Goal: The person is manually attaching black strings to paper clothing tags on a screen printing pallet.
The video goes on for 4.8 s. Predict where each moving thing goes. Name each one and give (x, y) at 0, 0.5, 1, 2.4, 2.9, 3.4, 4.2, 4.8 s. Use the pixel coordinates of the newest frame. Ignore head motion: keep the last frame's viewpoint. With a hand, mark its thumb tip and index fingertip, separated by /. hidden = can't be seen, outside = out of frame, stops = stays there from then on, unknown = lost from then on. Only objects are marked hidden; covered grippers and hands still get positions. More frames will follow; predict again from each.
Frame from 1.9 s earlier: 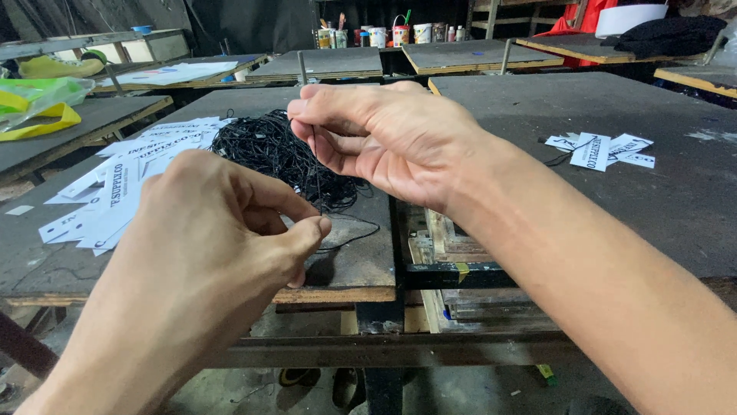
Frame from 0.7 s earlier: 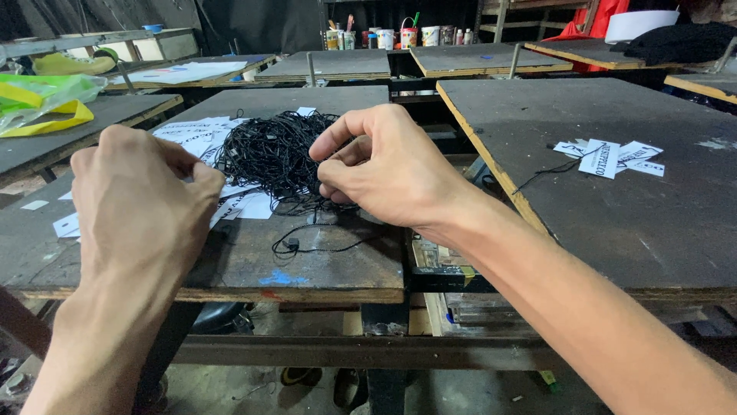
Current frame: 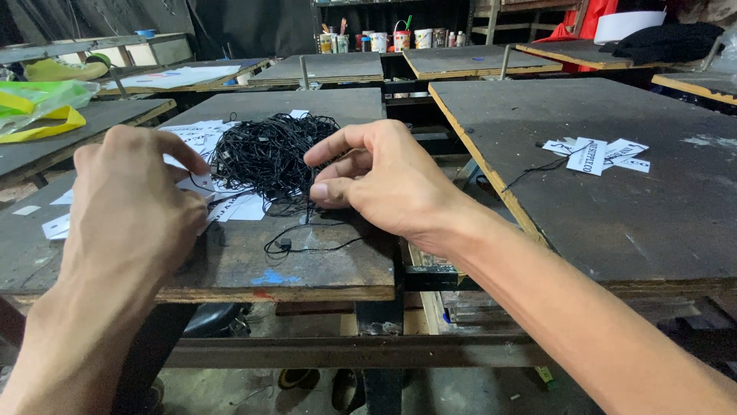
white printed paper tag: (196, 187) (162, 145) (225, 191) (288, 184) (295, 185) (323, 187) (334, 212) (332, 214)
black tag string: (309, 205) (307, 199) (306, 199) (286, 124) (283, 126) (284, 139) (286, 146) (315, 179)
left hand: (161, 200)/(208, 176) (158, 146)/(183, 118) (249, 136)/(243, 155) (286, 126)/(306, 148) (287, 136)/(297, 141) (286, 134)/(288, 144) (281, 153)/(294, 158) (277, 166)/(289, 190)
right hand: (313, 193)/(304, 168) (306, 166)/(302, 181) (300, 170)/(303, 158) (285, 135)/(290, 136) (282, 132)/(279, 137) (277, 146)/(276, 144) (281, 160)/(281, 156) (328, 184)/(329, 180)

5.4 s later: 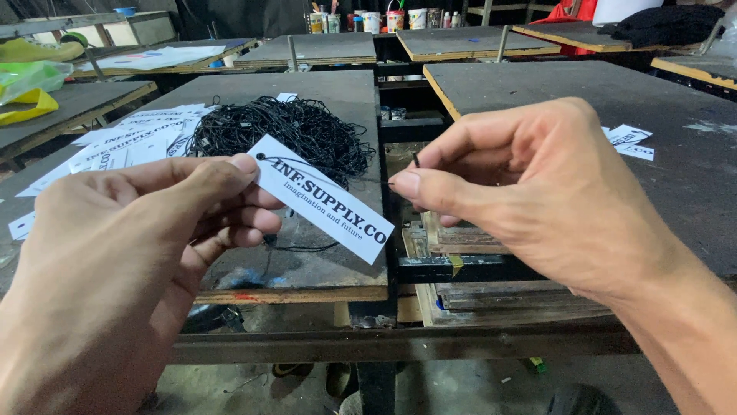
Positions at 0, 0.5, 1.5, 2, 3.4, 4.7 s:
white printed paper tag: (322, 198) (304, 187) (380, 187) (410, 168) hidden (630, 152)
black tag string: (340, 176) (350, 181) (360, 199) (396, 168) (564, 166) (564, 166)
left hand: (256, 156)/(270, 176) (232, 156)/(238, 172) (316, 125)/(329, 145) (404, 131)/(366, 129) (335, 136)/(340, 156) (281, 171)/(292, 152)
right hand: (392, 186)/(398, 195) (430, 205)/(441, 213) (371, 207)/(394, 193) (389, 191)/(407, 176) (593, 131)/(601, 124) (300, 209)/(323, 235)

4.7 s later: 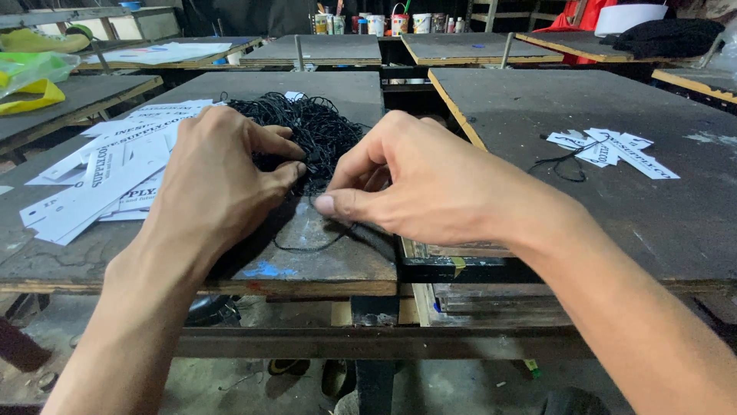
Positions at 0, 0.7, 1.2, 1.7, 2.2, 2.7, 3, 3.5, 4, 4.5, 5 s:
white printed paper tag: hidden hidden hidden hidden hidden hidden (189, 178) (249, 162) (314, 150) (312, 145) (288, 186)
black tag string: (317, 246) (339, 218) (304, 225) (322, 207) (309, 205) (314, 208) (317, 205) (328, 198) (332, 192) (329, 200) (328, 205)
left hand: (293, 167)/(304, 149) (343, 226)/(340, 212) (293, 180)/(299, 215) (299, 199)/(302, 198) (273, 152)/(258, 178) (177, 182)/(175, 174) (179, 155)/(192, 141) (257, 134)/(258, 130) (317, 152)/(321, 162) (321, 132)/(322, 140) (321, 130)/(313, 144)
right hand: (316, 203)/(335, 229) (370, 192)/(361, 228) (310, 237)/(339, 250) (344, 220)/(347, 190) (305, 196)/(304, 207) (310, 193)/(302, 208) (314, 198)/(315, 212) (315, 183)/(308, 191) (325, 162)/(315, 174) (321, 135)/(312, 153) (322, 129)/(304, 143)

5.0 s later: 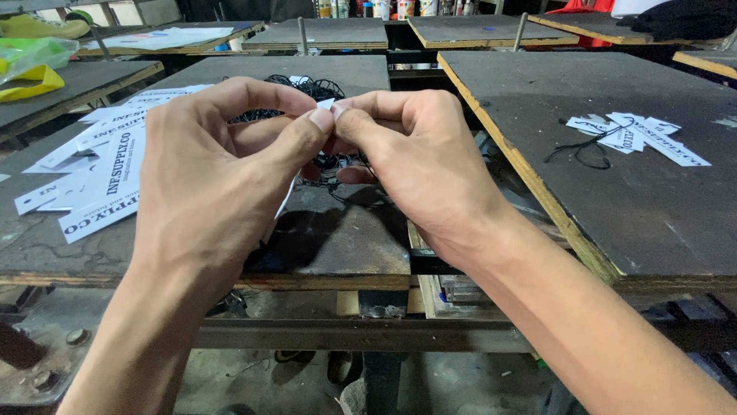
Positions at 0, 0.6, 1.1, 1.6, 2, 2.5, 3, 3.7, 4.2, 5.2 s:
white printed paper tag: (295, 173) (298, 168) (299, 174) (288, 181) (283, 167) (271, 149) (263, 130) (266, 122) (291, 121) (287, 103)
black tag string: (340, 194) (350, 200) (348, 202) (344, 198) (322, 101) (332, 99) (352, 148) (340, 177) (320, 193) (316, 187)
left hand: (331, 111)/(322, 126) (311, 105)/(320, 126) (307, 102)/(316, 125) (309, 110)/(322, 129) (297, 105)/(300, 127) (254, 99)/(254, 111) (233, 100)/(239, 110) (234, 91)/(214, 106) (275, 94)/(254, 106) (294, 94)/(271, 104)
right hand: (331, 110)/(312, 126) (330, 103)/(304, 126) (317, 120)/(322, 100) (306, 118)/(314, 117) (319, 108)/(323, 98) (375, 97)/(386, 104) (418, 182)/(422, 190) (391, 223)/(409, 235) (284, 140)/(285, 151) (297, 154)/(301, 148)

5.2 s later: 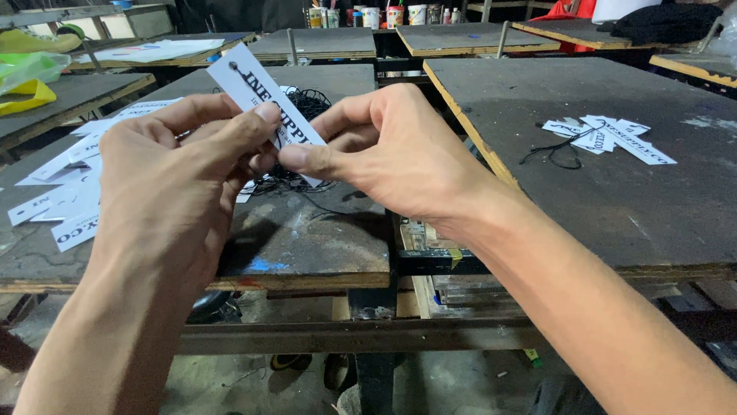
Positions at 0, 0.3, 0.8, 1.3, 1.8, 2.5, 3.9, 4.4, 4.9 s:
white printed paper tag: (271, 113) (267, 114) (276, 126) (278, 110) (523, 109) (643, 137) (653, 139) stops
black tag string: (299, 190) (295, 187) (305, 199) (320, 196) (538, 148) (627, 129) hidden (633, 133) (633, 133)
left hand: (277, 104)/(256, 114) (267, 100)/(246, 118) (300, 108)/(280, 122) (298, 86)/(270, 94) (302, 121)/(302, 130) (267, 127)/(267, 144) (293, 148)/(276, 160) (261, 124)/(264, 133) (273, 129)/(286, 136)
right hand: (280, 160)/(284, 154) (281, 168)/(284, 159) (277, 170)/(283, 170) (303, 161)/(311, 162) (532, 147)/(545, 130) (629, 126)/(648, 135) (626, 116)/(633, 118) (315, 149)/(316, 162) (292, 140)/(291, 150)

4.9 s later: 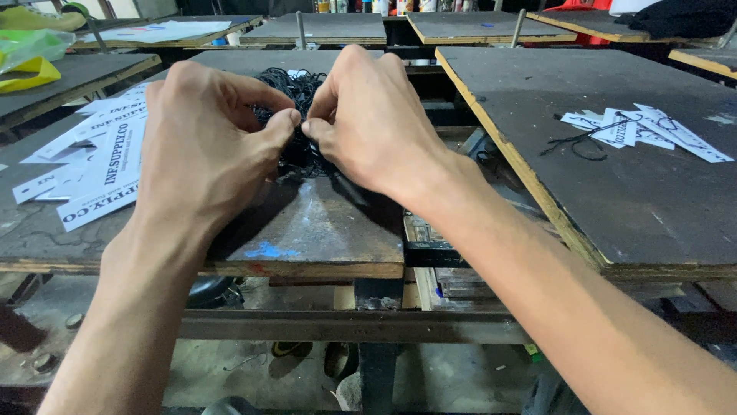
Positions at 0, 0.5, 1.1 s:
left hand: (287, 110)/(300, 119) (310, 127)/(319, 137) (331, 152)/(334, 162)
right hand: (306, 123)/(305, 134) (307, 120)/(306, 121) (351, 154)/(351, 164)

